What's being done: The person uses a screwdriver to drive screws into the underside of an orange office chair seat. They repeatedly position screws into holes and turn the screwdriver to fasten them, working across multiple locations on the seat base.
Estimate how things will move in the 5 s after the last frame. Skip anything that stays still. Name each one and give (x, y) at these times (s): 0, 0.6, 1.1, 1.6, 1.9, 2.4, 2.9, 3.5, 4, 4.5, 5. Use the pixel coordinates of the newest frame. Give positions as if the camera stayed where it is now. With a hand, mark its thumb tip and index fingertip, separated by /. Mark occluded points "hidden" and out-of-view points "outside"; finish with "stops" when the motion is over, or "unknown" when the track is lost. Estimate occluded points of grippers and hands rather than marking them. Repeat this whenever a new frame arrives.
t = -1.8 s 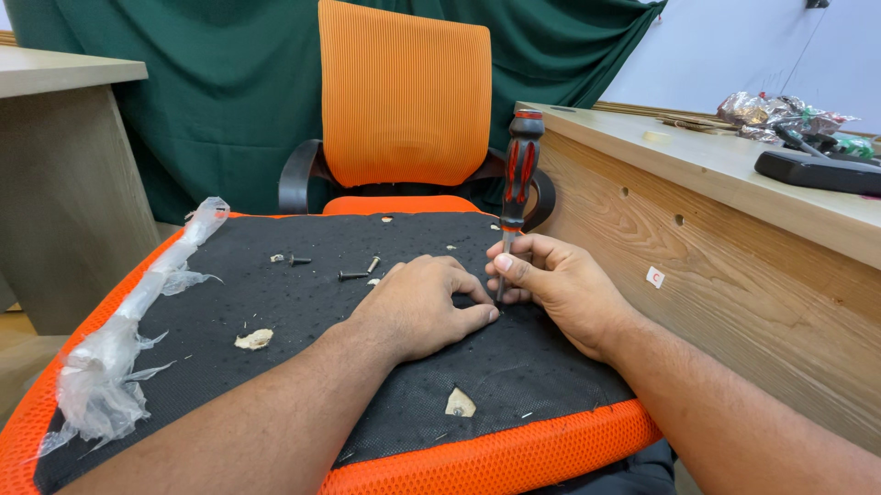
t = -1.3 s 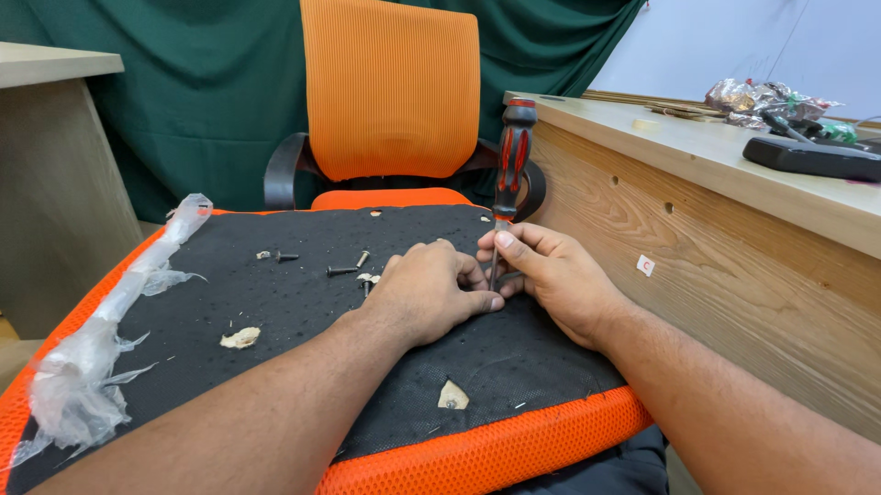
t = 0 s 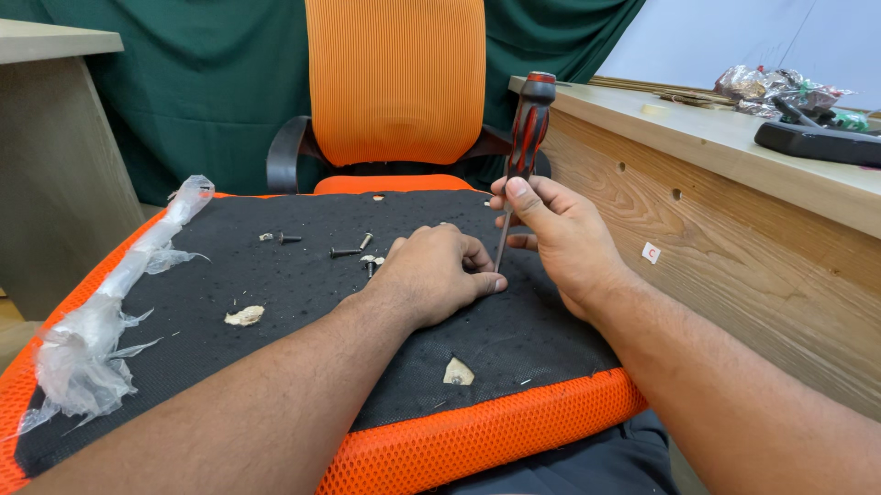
red and black screwdriver: (520, 168) (507, 169) (526, 172) (537, 175) (531, 172) (526, 170) (518, 170) (528, 173) (536, 174) (543, 176) (547, 176)
right hand: (516, 181)/(494, 191) (501, 191)/(486, 191) (513, 186)/(496, 189) (530, 189)/(506, 190) (518, 191)/(505, 202) (518, 189)/(504, 191) (510, 189)/(493, 186) (516, 193)/(502, 191) (527, 190)/(514, 196) (536, 190)/(514, 194) (536, 187)/(513, 191)

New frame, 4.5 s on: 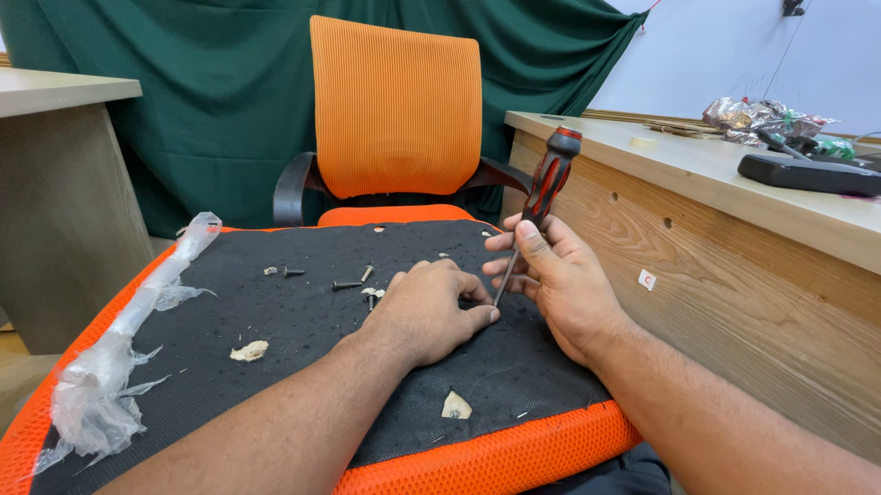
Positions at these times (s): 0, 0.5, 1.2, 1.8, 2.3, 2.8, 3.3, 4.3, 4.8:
red and black screwdriver: (535, 210) (539, 210) (521, 207) (503, 206) (517, 206) (517, 202) (528, 207) (511, 207) (532, 211)
right hand: (529, 224)/(508, 227) (529, 222)/(507, 224) (507, 227)/(499, 228) (497, 215)/(479, 218) (472, 195)/(502, 236) (477, 187)/(492, 212) (501, 158)/(520, 186) (488, 140)/(500, 165) (516, 144)/(526, 173)

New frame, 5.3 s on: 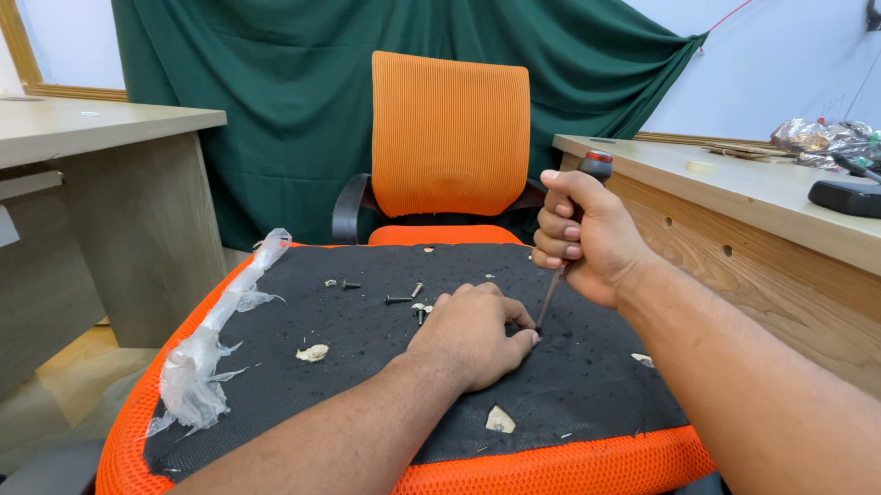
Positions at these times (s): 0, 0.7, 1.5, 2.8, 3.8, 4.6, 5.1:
red and black screwdriver: (571, 234) (585, 243) (600, 279) (544, 274) (558, 269) (550, 270) (547, 275)
black metal screw: (420, 316) hidden hidden (464, 336) (482, 330) (502, 343) (506, 354)
left hand: (535, 340)/(527, 336) (527, 347)/(527, 341) (437, 325)/(443, 324) (448, 363)/(462, 335) (496, 346)/(493, 340) (528, 357)/(507, 369) (526, 392)/(521, 360)
right hand: (545, 167)/(570, 205) (566, 173)/(591, 205) (630, 199)/(619, 237) (582, 211)/(544, 259) (554, 257)/(551, 261) (547, 256)/(539, 263) (551, 253)/(538, 270)

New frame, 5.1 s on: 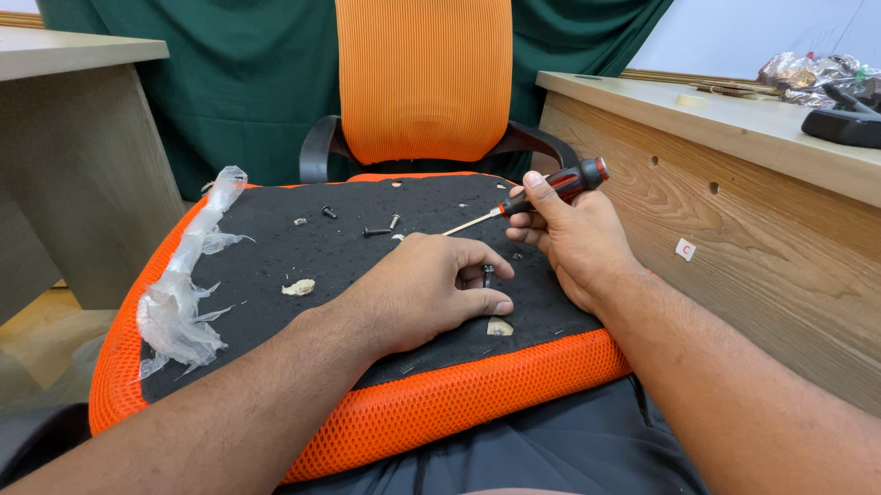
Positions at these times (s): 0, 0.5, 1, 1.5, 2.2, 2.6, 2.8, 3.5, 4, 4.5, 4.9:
red and black screwdriver: (529, 199) (525, 200) (528, 199) (564, 203) (545, 187) (572, 191) (569, 191) (559, 188) (563, 159) (548, 138) (534, 136)
black metal screw: (487, 276) (474, 287) (495, 294) (495, 292) (498, 287) (503, 298) (500, 289) (496, 315) (499, 314) (495, 311) (490, 313)
left hand: (507, 313)/(503, 284) (501, 311)/(500, 300) (516, 321)/(507, 314) (515, 331)/(513, 295) (508, 329)/(506, 295) (512, 333)/(498, 317) (506, 330)/(515, 273) (520, 303)/(505, 305) (518, 287)/(498, 305) (517, 284)/(500, 298) (508, 278)/(505, 289)
right hand: (534, 175)/(520, 195) (532, 175)/(518, 195) (532, 175)/(518, 193) (595, 150)/(576, 177) (546, 162)/(553, 141) (579, 151)/(580, 153) (576, 150)/(579, 152) (557, 161)/(581, 133) (585, 118)/(562, 119) (557, 99)/(571, 72) (553, 99)/(515, 114)

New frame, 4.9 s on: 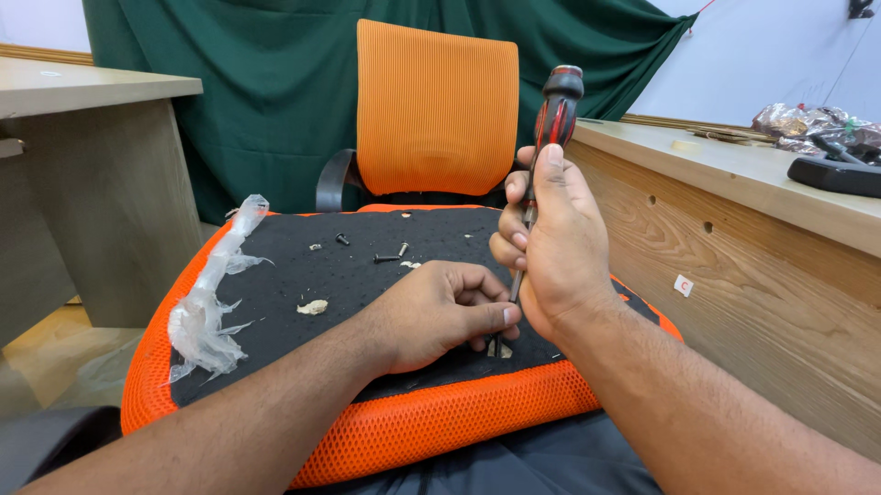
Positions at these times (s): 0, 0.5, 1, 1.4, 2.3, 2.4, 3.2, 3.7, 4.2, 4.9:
red and black screwdriver: (542, 179) (548, 174) (504, 177) (510, 179) (531, 185) (526, 186) (520, 184) (519, 184) (514, 182) (509, 184)
left hand: (517, 309)/(514, 319) (515, 314)/(509, 322) (514, 312)/(505, 320) (516, 316)/(507, 326) (517, 339)/(497, 339) (515, 340)/(494, 339) (514, 334)/(491, 340) (520, 333)/(507, 328) (515, 334)/(494, 332) (511, 329)/(497, 331)
right hand: (559, 147)/(524, 158) (578, 136)/(544, 146) (516, 171)/(483, 178) (514, 231)/(490, 234) (515, 241)/(503, 242) (519, 242)/(500, 246) (513, 247)/(496, 246) (516, 245)/(498, 245) (513, 248)/(491, 243) (504, 252)/(496, 246)

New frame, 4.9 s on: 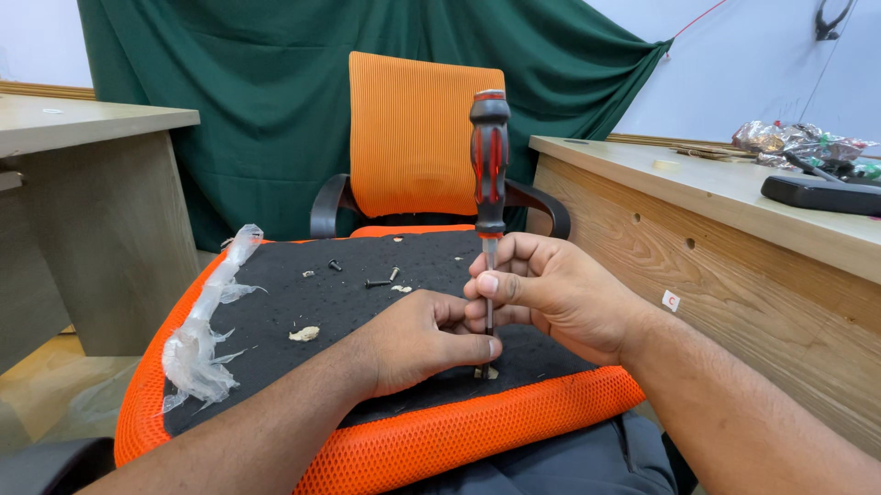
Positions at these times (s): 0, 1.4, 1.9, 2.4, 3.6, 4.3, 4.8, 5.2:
red and black screwdriver: (490, 210) (493, 212) (497, 211) (501, 211) (511, 217) (493, 219) stops
left hand: (496, 350)/(485, 352) (493, 346)/(481, 349) (492, 344)/(481, 348) (491, 339)/(486, 339) (481, 335)/(481, 348) (454, 339)/(461, 339) stops

